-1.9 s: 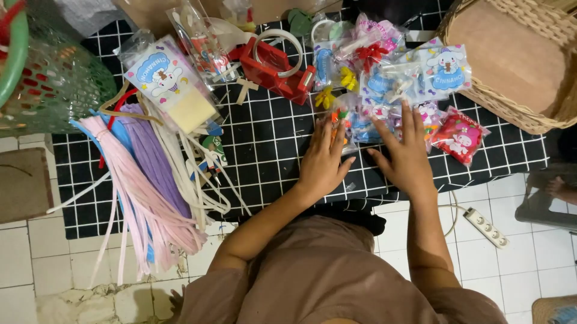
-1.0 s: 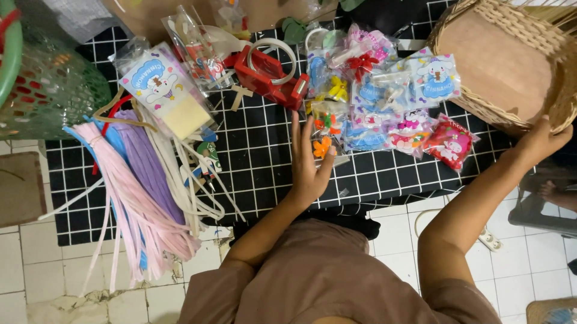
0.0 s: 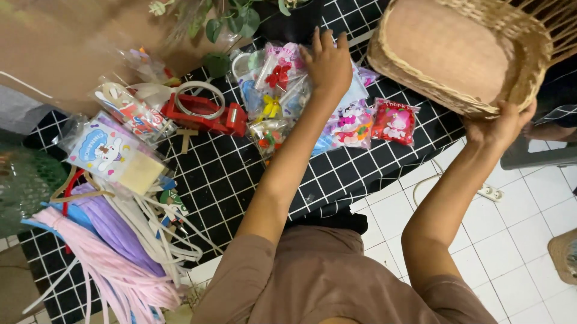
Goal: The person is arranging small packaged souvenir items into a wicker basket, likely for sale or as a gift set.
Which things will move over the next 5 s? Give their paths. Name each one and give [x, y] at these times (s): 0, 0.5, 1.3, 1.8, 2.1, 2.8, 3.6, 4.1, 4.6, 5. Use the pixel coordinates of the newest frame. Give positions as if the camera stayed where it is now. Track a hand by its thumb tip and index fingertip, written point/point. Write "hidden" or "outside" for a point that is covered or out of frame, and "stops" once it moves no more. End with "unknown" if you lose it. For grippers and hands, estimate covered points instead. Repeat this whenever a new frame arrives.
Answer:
wicker basket with open lid: [458, 54] [375, 73] [238, 189] [220, 200] [216, 204] [234, 186] [249, 163] [256, 158] [252, 173] [244, 170]
blue Cinnamoroll packet: [353, 83] hidden hidden [327, 73] [327, 73] [352, 60] [361, 54] [376, 44] stops
red My Melody packet: [394, 122] [394, 122] [394, 122] [394, 122] [394, 122] [397, 133] [390, 142] [393, 140] [387, 140] [387, 140]
clear packet with orange flowers: [269, 142] [269, 142] hidden hidden hidden [299, 118] [300, 115] [317, 107] [316, 122] [318, 121]
pink packet with orange flower: [352, 133] [352, 133] [352, 133] [352, 133] [352, 133] [373, 119] [378, 122] [385, 119] hidden hidden
pink packet with red flower: [279, 70] [279, 70] [279, 70] [279, 70] [279, 70] [288, 62] hidden hidden [287, 68] [287, 68]
left hand: [343, 59]/[343, 34] [286, 93]/[261, 55] [170, 263]/[152, 237] [158, 276]/[133, 252] [155, 278]/[132, 253] [179, 256]/[161, 232] [193, 223]/[175, 200] [199, 217]/[179, 196] [198, 234]/[181, 212] [192, 227]/[164, 209]
right hand: [495, 112]/[531, 91] [449, 116]/[478, 83] [356, 174]/[347, 164] [272, 164]/[261, 145] [283, 156]/[278, 136] [323, 131]/[315, 116] [326, 131]/[324, 121] [333, 126]/[337, 112] [333, 141]/[334, 133] [328, 131]/[328, 129]

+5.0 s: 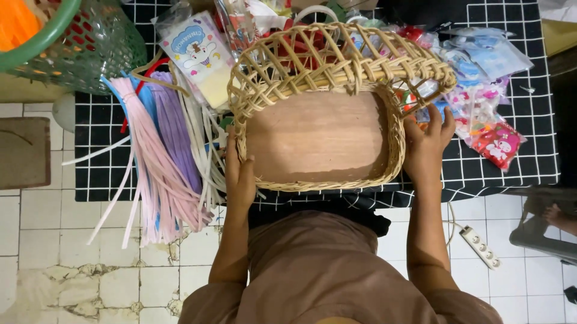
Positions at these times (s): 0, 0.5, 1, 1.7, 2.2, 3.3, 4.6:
blue Cinnamoroll packet: [501, 56] [501, 56] [488, 55] [484, 49] [500, 76] [376, 154] [281, 102]
clear packet with orange flowers: [413, 106] [413, 121] stops
left hand: [249, 155]/[230, 127] [304, 186]/[304, 171] [329, 184]/[332, 176] [344, 197]/[337, 170] [373, 196]/[374, 175] [358, 168]/[352, 139] [288, 135]/[278, 117]
right hand: [404, 124]/[404, 122] [474, 92]/[499, 73] [497, 60]/[512, 60] [496, 56]/[506, 47] [504, 95]/[517, 88] [394, 154]/[413, 129] [269, 83]/[273, 90]

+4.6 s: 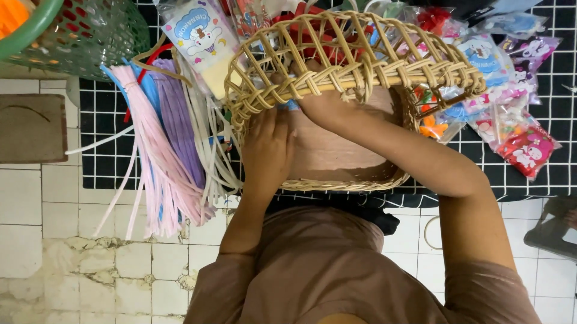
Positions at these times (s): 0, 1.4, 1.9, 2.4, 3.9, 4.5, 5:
blue Cinnamoroll packet: [483, 60] [483, 60] [483, 60] [483, 60] [484, 97] [500, 89] [414, 161]
left hand: [294, 130]/[284, 110] [299, 134]/[293, 109] [298, 141]/[284, 119] [400, 224]/[414, 211] [411, 214]/[421, 201] [404, 211]/[415, 198] [365, 181]/[367, 140]
right hand: [274, 75]/[279, 82] [288, 90]/[292, 82] [310, 137]/[299, 113] [470, 125]/[488, 100] [454, 120]/[461, 126] [479, 106]/[503, 111] [397, 175]/[436, 139]

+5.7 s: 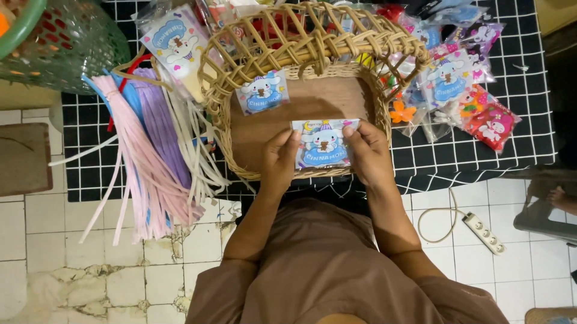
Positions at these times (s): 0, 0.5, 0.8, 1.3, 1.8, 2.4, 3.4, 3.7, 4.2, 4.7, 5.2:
blue Cinnamoroll packet: [324, 143] [319, 136] [312, 103] [269, 92] [265, 92] stops
blue Cinnamoroll packet: [448, 79] [448, 79] [448, 79] [448, 79] [448, 79] [448, 79] [448, 79] [448, 79] [446, 78] [444, 92] [406, 132]
left hand: [297, 130]/[306, 139] [289, 129]/[284, 109] [271, 126]/[261, 106] [274, 127]/[259, 106] [296, 129]/[276, 104] [296, 128]/[276, 104] [300, 132]/[276, 108] [327, 141]/[306, 116] [400, 151]/[399, 130] [402, 145]/[403, 127] [390, 148]/[387, 117]
right hand: [345, 125]/[341, 133] [341, 124]/[341, 121] [329, 98]/[329, 95] [287, 87]/[290, 89] [279, 87]/[288, 82] [285, 82]/[289, 83] [293, 97]/[293, 80] [341, 142]/[322, 110] [446, 86]/[478, 65] [455, 92]/[461, 93] [422, 134]/[424, 120]

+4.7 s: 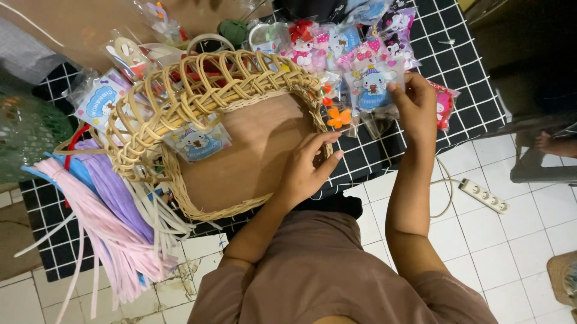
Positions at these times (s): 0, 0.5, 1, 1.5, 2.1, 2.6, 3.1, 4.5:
blue Cinnamoroll packet: [376, 86] [337, 141] [275, 154] [264, 159] [217, 148] [203, 143] [199, 147] [204, 153]
left hand: [342, 152]/[339, 134] [322, 162]/[314, 133] [253, 154]/[258, 178] [238, 158]/[249, 173] [198, 172]/[189, 158] [227, 168]/[214, 152] [238, 166]/[221, 149] [242, 170]/[221, 155]
right hand: [384, 86]/[390, 85] [353, 139]/[353, 125] [289, 149]/[289, 135] [279, 151]/[278, 135] [238, 139]/[232, 128] [224, 136]/[225, 122] [213, 137]/[220, 123] [229, 138]/[226, 121]

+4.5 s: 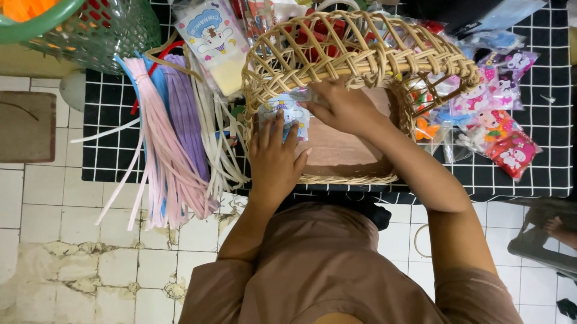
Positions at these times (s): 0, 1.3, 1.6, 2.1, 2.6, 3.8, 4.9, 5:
blue Cinnamoroll packet: [457, 62] [457, 62] [457, 62] [457, 62] [454, 64] [416, 145] [291, 130] [288, 128]
pink Hello Kitty packet: [473, 95] [473, 95] [473, 95] [473, 95] [468, 105] [471, 110] stops
left hand: [309, 148]/[296, 125] [304, 159]/[299, 144] [335, 159]/[328, 140] [410, 180]/[410, 161] [416, 175]/[413, 154] [386, 141]/[374, 146] [274, 133]/[257, 111] [279, 139]/[265, 115]
right hand: [307, 112]/[308, 95] [501, 108]/[507, 97] [506, 107]/[528, 97] [454, 67]/[470, 56] [446, 70]/[479, 40] [405, 163]/[411, 146] [307, 127]/[303, 110] [306, 128]/[302, 111]

